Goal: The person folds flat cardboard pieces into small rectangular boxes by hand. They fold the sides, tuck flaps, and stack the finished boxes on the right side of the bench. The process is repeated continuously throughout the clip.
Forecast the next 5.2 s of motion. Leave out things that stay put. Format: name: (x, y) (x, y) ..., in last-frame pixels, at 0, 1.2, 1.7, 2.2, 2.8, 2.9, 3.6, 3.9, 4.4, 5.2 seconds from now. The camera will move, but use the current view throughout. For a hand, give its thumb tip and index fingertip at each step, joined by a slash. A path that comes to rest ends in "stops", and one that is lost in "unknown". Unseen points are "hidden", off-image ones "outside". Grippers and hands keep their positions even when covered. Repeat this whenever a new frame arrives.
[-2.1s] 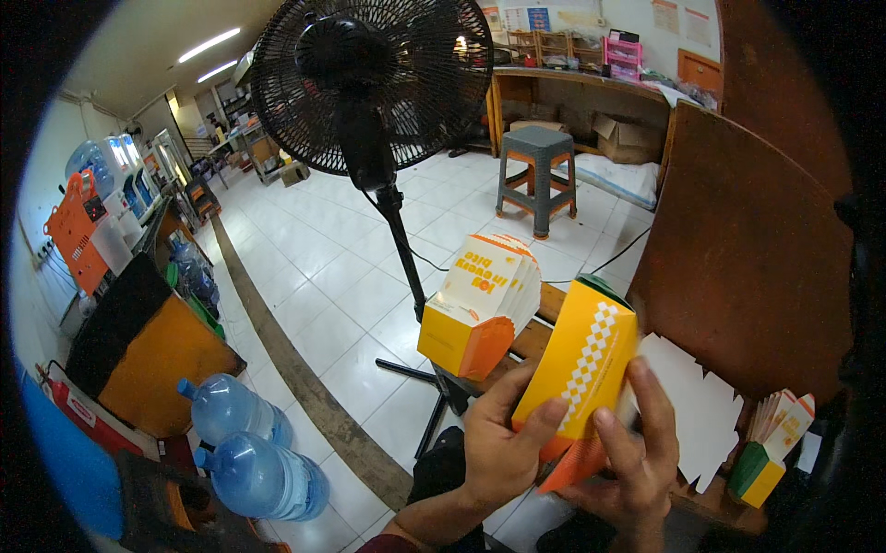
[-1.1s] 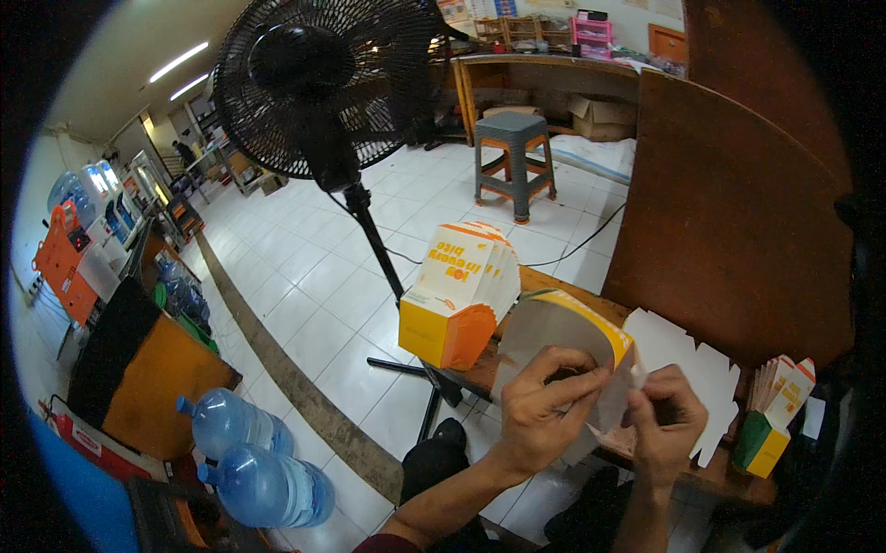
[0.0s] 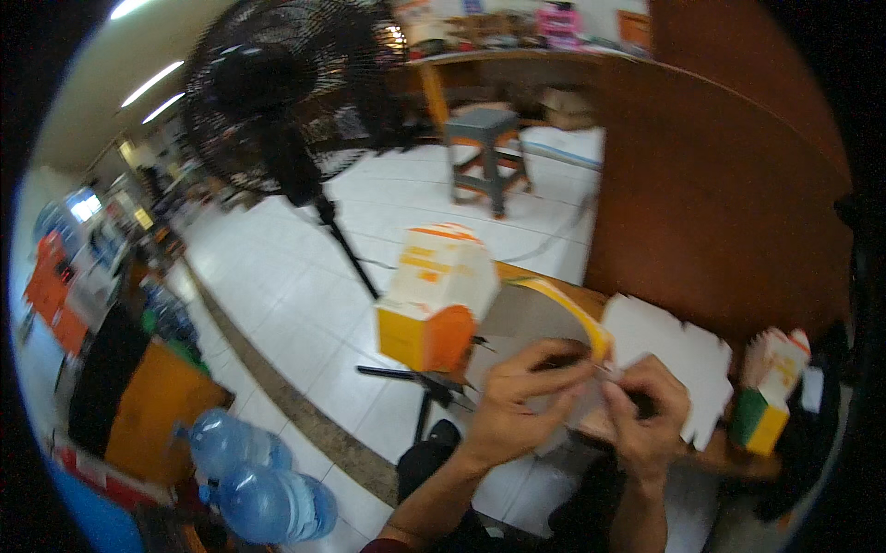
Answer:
printed cardboard food box: (543, 339) (559, 339) (561, 340) (527, 306) (518, 313) (528, 310) (536, 326) (519, 346) (575, 314) (575, 430)
left hand: (577, 388)/(590, 364) (611, 429)/(625, 414) (538, 334)/(547, 315) (574, 367)/(551, 333) (547, 358)/(559, 342) (549, 359)/(559, 341) (582, 367)/(565, 341) (571, 385)/(571, 363) (535, 355)/(546, 339) (562, 420)/(560, 403)
right hand: (604, 389)/(617, 386) (655, 364)/(641, 314) (643, 367)/(654, 332) (575, 390)/(595, 364) (599, 374)/(599, 370) (600, 375)/(602, 375) (595, 366)/(596, 369) (592, 366)/(599, 363) (649, 342)/(646, 315) (604, 429)/(607, 411)

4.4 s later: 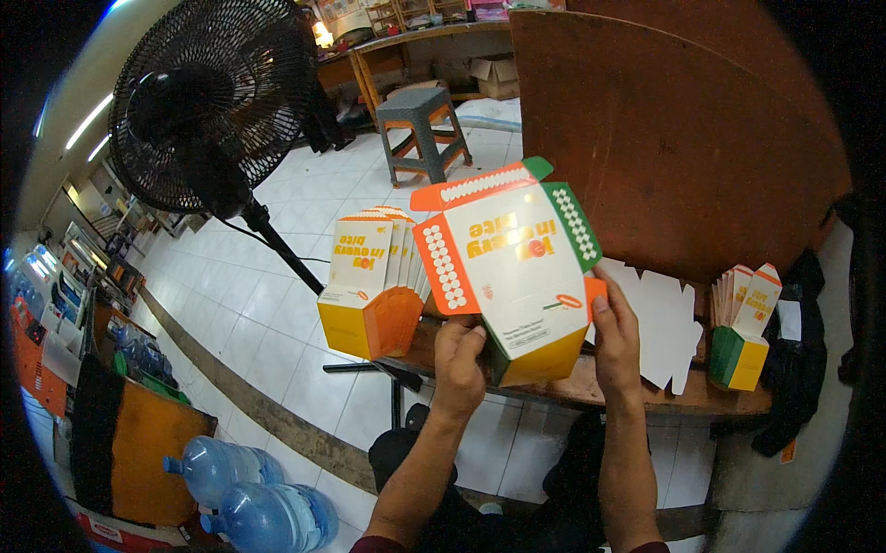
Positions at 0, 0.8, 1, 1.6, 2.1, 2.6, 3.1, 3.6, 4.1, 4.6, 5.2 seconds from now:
printed cardboard food box: (515, 276) (535, 396) (525, 404) (520, 384) (530, 398) (524, 374) (543, 323) (561, 308) (545, 309) (541, 308) (538, 361)
left hand: (479, 325)/(489, 307) (520, 388)/(514, 370) (512, 399)/(508, 391) (508, 399)/(515, 383) (520, 405)/(521, 364) (507, 384)/(506, 358) (519, 341)/(516, 327) (515, 362)/(530, 338) (501, 375)/(528, 344) (510, 373)/(529, 344) (529, 396)/(539, 372)
right hand: (598, 295)/(593, 267) (566, 390)/(565, 372) (553, 422)/(550, 409) (533, 410)/(529, 405) (536, 404)/(535, 388) (576, 352)/(583, 317) (563, 344)/(570, 329) (533, 366)/(532, 365) (530, 372)/(526, 370) (538, 376)/(529, 364) (572, 372)/(571, 342)

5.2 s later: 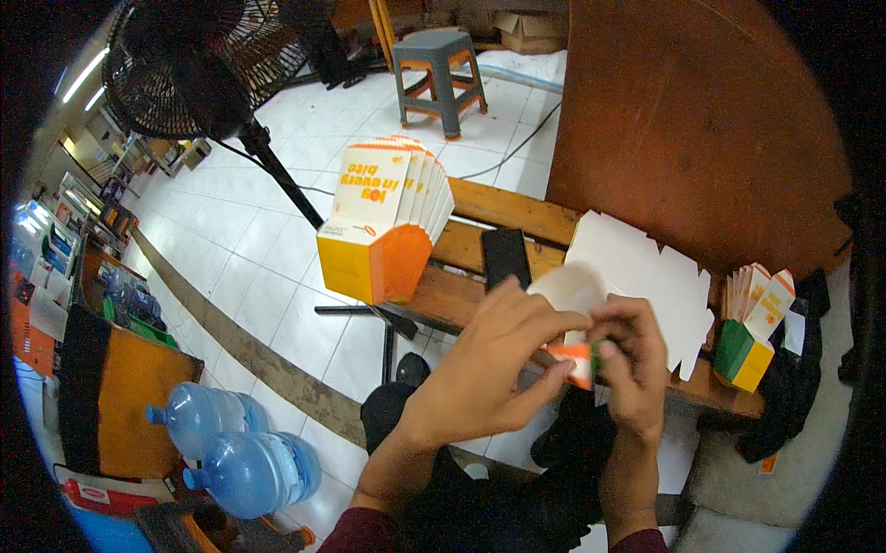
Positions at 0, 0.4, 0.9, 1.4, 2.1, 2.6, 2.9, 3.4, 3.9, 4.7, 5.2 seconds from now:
printed cardboard food box: (570, 325) (597, 349) (531, 316) (563, 333) (558, 304) (573, 297) (564, 323) (554, 376) (570, 320) (530, 285) (776, 330)
left hand: (559, 364)/(573, 338) (548, 324)/(545, 308) (537, 298)/(518, 269) (543, 297)/(546, 279) (562, 308)/(568, 282) (567, 309)/(568, 290) (446, 272)/(461, 222) (543, 275)/(541, 294) (507, 266)/(514, 271) (473, 258)/(480, 228) (514, 274)/(519, 233)
right hand: (603, 343)/(605, 309) (646, 329)/(659, 279) (559, 340)/(564, 314) (592, 309)/(590, 307) (579, 308)/(583, 301) (569, 310)/(593, 267) (597, 293)/(601, 269) (596, 286)/(567, 312) (583, 282)/(561, 292) (564, 343)/(532, 314) (758, 410)/(758, 365)

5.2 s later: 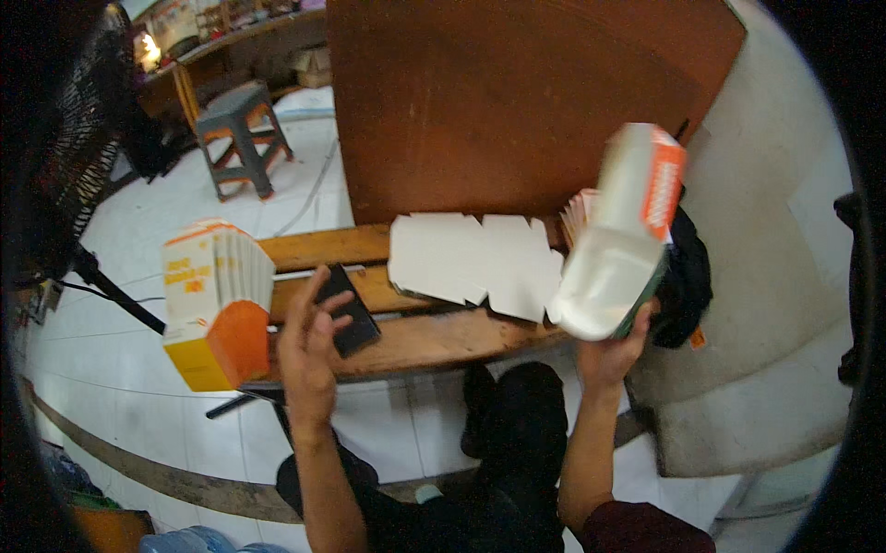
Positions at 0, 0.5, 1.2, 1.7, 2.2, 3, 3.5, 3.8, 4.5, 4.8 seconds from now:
printed cardboard food box: (620, 238) (602, 254) stops
printed cardboard food box: (476, 263) (476, 263) (476, 263) (476, 263) (465, 246) (456, 308) (441, 315) (448, 286) (449, 289) (429, 304)
left hand: (324, 313)/(322, 271) (342, 310)/(351, 296) (363, 317)/(364, 305) (367, 320)/(370, 308) (382, 322)/(367, 298) (393, 326)/(391, 317) (414, 336)/(415, 301) (415, 344)/(423, 304) (417, 355)/(428, 321) (420, 357)/(428, 316)
right hand: (646, 311)/(625, 275) (600, 271)/(621, 243) (598, 279)/(624, 253) (491, 310)/(488, 266) (489, 269)/(478, 260) (432, 320)/(421, 306) (435, 337)/(431, 331) (439, 340)/(430, 335) (443, 344)/(430, 339) (443, 336)/(431, 307)

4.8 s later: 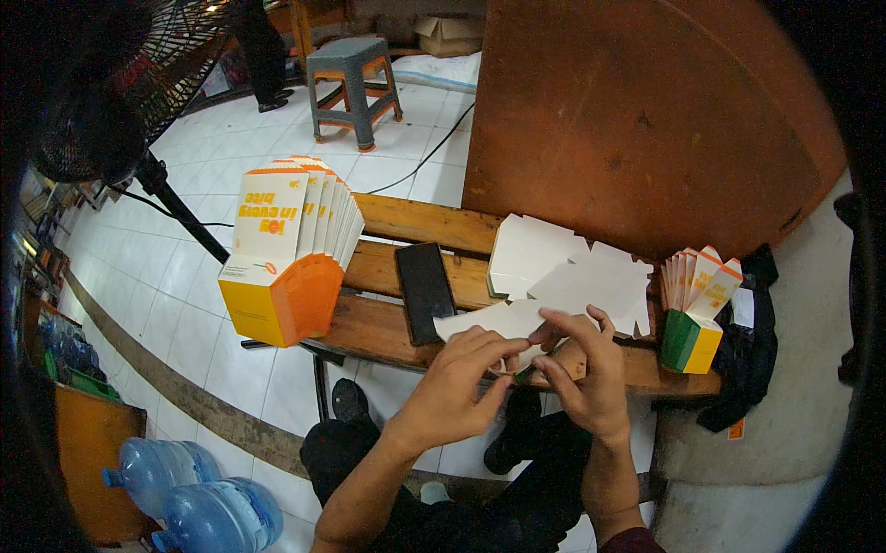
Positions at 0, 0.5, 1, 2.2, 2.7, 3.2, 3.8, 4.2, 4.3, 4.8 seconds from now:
printed cardboard food box: (533, 325) (592, 339) (535, 406) (503, 369) (483, 336) (461, 346) (486, 355) (439, 319) (426, 304) (392, 306)
left hand: (505, 377)/(529, 338) (518, 371)/(524, 351) (533, 367)/(526, 347) (503, 338)/(502, 321) (500, 339)/(501, 317) (513, 373)/(515, 356) (461, 361)/(489, 341) (436, 319)/(435, 302) (448, 320)/(435, 299) (477, 342)/(469, 325)
right hand: (537, 363)/(537, 330) (645, 330)/(656, 303) (594, 370)/(591, 354) (524, 336)/(529, 336) (512, 342)/(515, 335) (544, 341)/(540, 294) (580, 353)/(572, 340) (533, 375)/(531, 356) (522, 365)/(522, 332) (525, 347)/(527, 330)

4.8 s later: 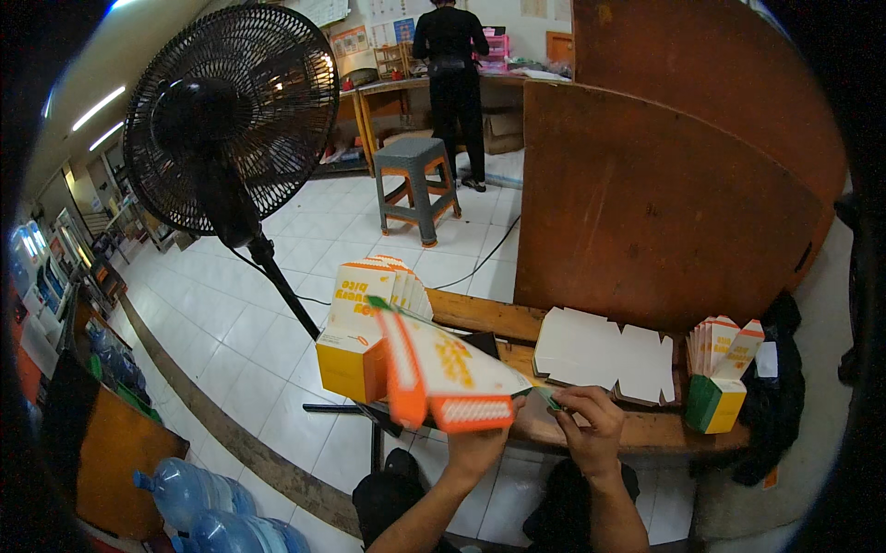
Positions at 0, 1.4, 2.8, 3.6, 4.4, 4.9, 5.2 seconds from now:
printed cardboard food box: (457, 373) (478, 376) (518, 347) (543, 486) (529, 470) (522, 464) (524, 471)
left hand: (519, 405)/(514, 393) (529, 402)/(526, 391) (486, 403)/(491, 375) (522, 485)/(518, 475) (511, 456)/(510, 454) (509, 456)/(512, 449) (511, 459)/(513, 457)
right hand: (557, 410)/(557, 395) (543, 399)/(547, 403) (577, 377)/(578, 346) (565, 476)/(554, 459) (546, 470)/(539, 457) (536, 457)/(529, 451) (533, 468)/(529, 465)

